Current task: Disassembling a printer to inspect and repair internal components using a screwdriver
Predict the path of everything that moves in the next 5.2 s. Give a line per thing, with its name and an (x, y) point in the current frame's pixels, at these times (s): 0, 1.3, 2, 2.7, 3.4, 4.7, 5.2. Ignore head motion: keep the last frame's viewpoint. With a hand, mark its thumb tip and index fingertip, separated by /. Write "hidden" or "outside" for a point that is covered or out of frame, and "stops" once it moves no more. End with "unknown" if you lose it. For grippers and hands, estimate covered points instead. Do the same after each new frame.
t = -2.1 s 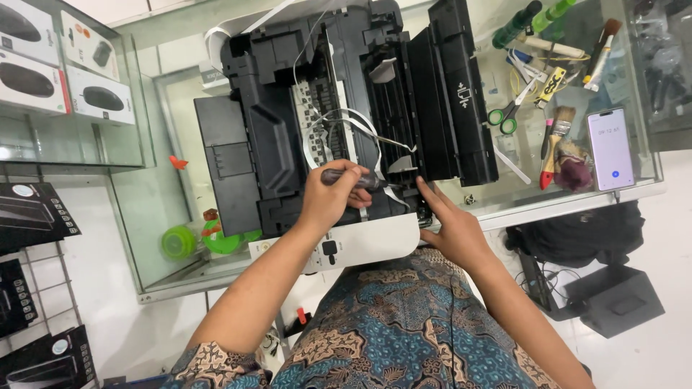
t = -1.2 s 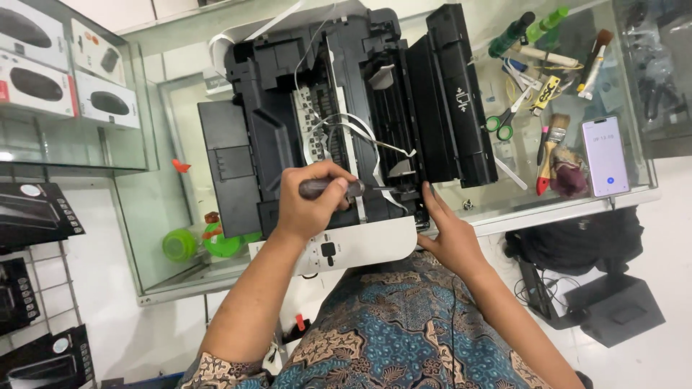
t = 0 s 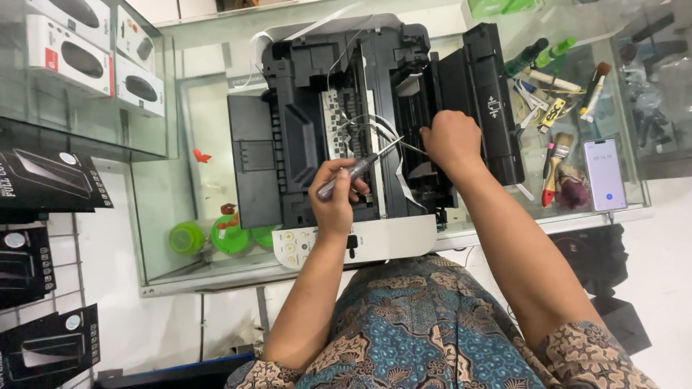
screwdriver with dark translucent handle: (360, 166) (352, 168) (351, 166) (399, 60) (459, 30) (466, 19) (465, 14)
left hand: (345, 171)/(354, 164) (334, 171)/(343, 163) (336, 170)/(343, 163) (415, 54)/(408, 58) (472, 34)/(447, 25) (475, 25)/(458, 23) (474, 23)/(456, 26)
right hand: (426, 127)/(442, 136) (425, 135)/(437, 131) (425, 126)/(437, 134) (430, 130)/(438, 145) (428, 134)/(433, 143) (427, 140)/(436, 147) (426, 141)/(436, 146)

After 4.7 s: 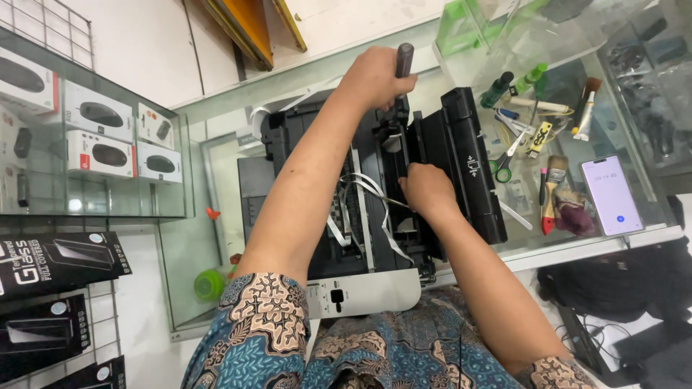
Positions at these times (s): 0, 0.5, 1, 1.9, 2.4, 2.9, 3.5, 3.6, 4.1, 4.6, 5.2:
screwdriver with dark translucent handle: (402, 78) (401, 74) (371, 94) (379, 171) (393, 178) (386, 172) (393, 178) (390, 171) (381, 127) (374, 110) (385, 102)
left hand: (413, 81)/(394, 83) (412, 80)/(395, 85) (389, 92)/(376, 103) (391, 171)/(385, 153) (407, 178)/(391, 151) (394, 170)/(395, 147) (397, 172)/(403, 154) (396, 167)/(398, 147) (393, 134)/(396, 122) (394, 119)/(393, 109) (407, 114)/(389, 119)

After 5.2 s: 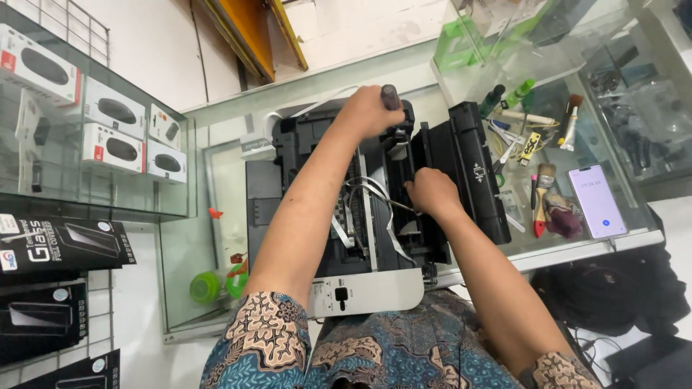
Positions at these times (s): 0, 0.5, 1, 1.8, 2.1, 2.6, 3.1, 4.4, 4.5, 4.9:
screwdriver with dark translucent handle: (391, 105) (392, 129) (386, 147) (366, 146) (378, 124) (395, 129) (372, 130) (379, 144) stops
left hand: (412, 116)/(395, 122) (404, 136)/(404, 126) (395, 146)/(402, 133) (386, 134)/(388, 150) (380, 133)/(383, 121) (394, 131)/(396, 132) (373, 135)/(378, 125) (379, 150)/(373, 134) stops
right hand: (413, 179)/(420, 193) (413, 178)/(419, 191) (415, 182)/(422, 193) (408, 181)/(418, 177) (407, 180)/(417, 179) (403, 181)/(418, 178) (403, 176)/(417, 181) (409, 204)/(424, 188) (403, 205)/(419, 189) (410, 238)/(413, 212)

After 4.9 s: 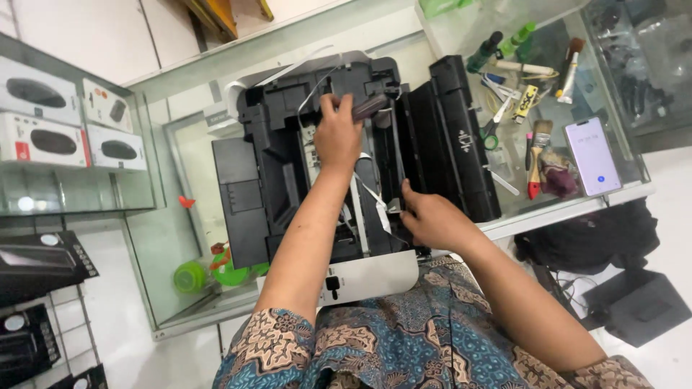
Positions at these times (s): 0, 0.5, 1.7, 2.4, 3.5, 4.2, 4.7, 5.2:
screwdriver with dark translucent handle: (359, 112) (369, 127) (381, 148) (382, 156) (390, 154) (378, 209) stops
left hand: (359, 121)/(352, 102) (390, 133)/(368, 134) (397, 155)/(381, 168) (405, 156)/(385, 166) (410, 156)/(391, 164) (389, 219)/(390, 205) stops
right hand: (402, 220)/(403, 189) (421, 225)/(407, 205) (434, 227)/(425, 203) (445, 217)/(451, 167) (446, 228)/(447, 174) (437, 246)/(433, 236) (419, 212)/(441, 208) (427, 216)/(433, 211)

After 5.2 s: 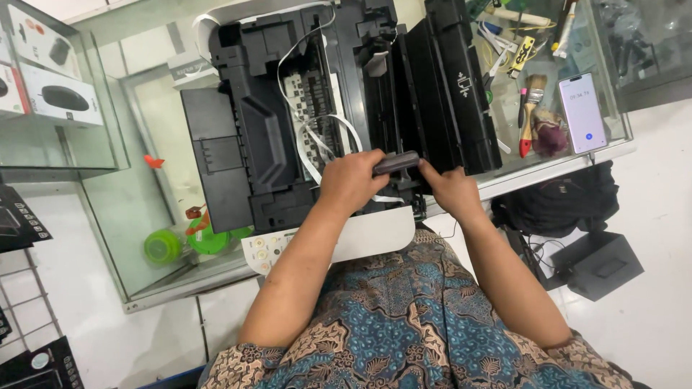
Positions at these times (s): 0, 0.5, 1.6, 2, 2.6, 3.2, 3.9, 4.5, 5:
screwdriver with dark translucent handle: (378, 168) (373, 176) (366, 179) (365, 175) (360, 176) (378, 183) (400, 193) (400, 195) (405, 197)
left hand: (389, 176)/(385, 164) (384, 185)/(379, 168) (376, 189)/(375, 173) (376, 184)/(376, 170) (373, 186)/(372, 170) (394, 189)/(384, 180) (400, 200)/(400, 191) (395, 190)/(396, 189) (399, 189)/(396, 192)
right hand: (423, 176)/(428, 172) (412, 153)/(435, 146) (427, 156)/(435, 151) (419, 146)/(431, 140) (428, 157)/(435, 144) (414, 181)/(413, 177) (412, 161)/(430, 181) (420, 165)/(433, 179) (419, 160)/(434, 170)

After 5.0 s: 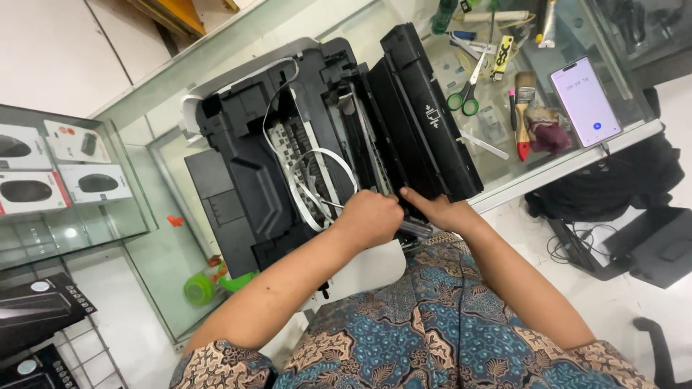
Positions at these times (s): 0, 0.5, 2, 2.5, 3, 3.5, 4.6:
screwdriver with dark translucent handle: (398, 224) (393, 231) (395, 227) (297, 231) (504, 217) (521, 105) (515, 119)
left hand: (391, 217)/(389, 220) (386, 224)/(385, 224) (394, 224)/(393, 219) (302, 239)/(328, 197) (499, 233)/(493, 201) (452, 216)/(437, 186) (252, 268)/(254, 271)
right hand: (400, 190)/(427, 190) (399, 188)/(415, 177) (402, 206)/(417, 195) (444, 228)/(439, 231) (481, 255)/(475, 245) (511, 127)/(518, 120) (406, 208)/(404, 196)

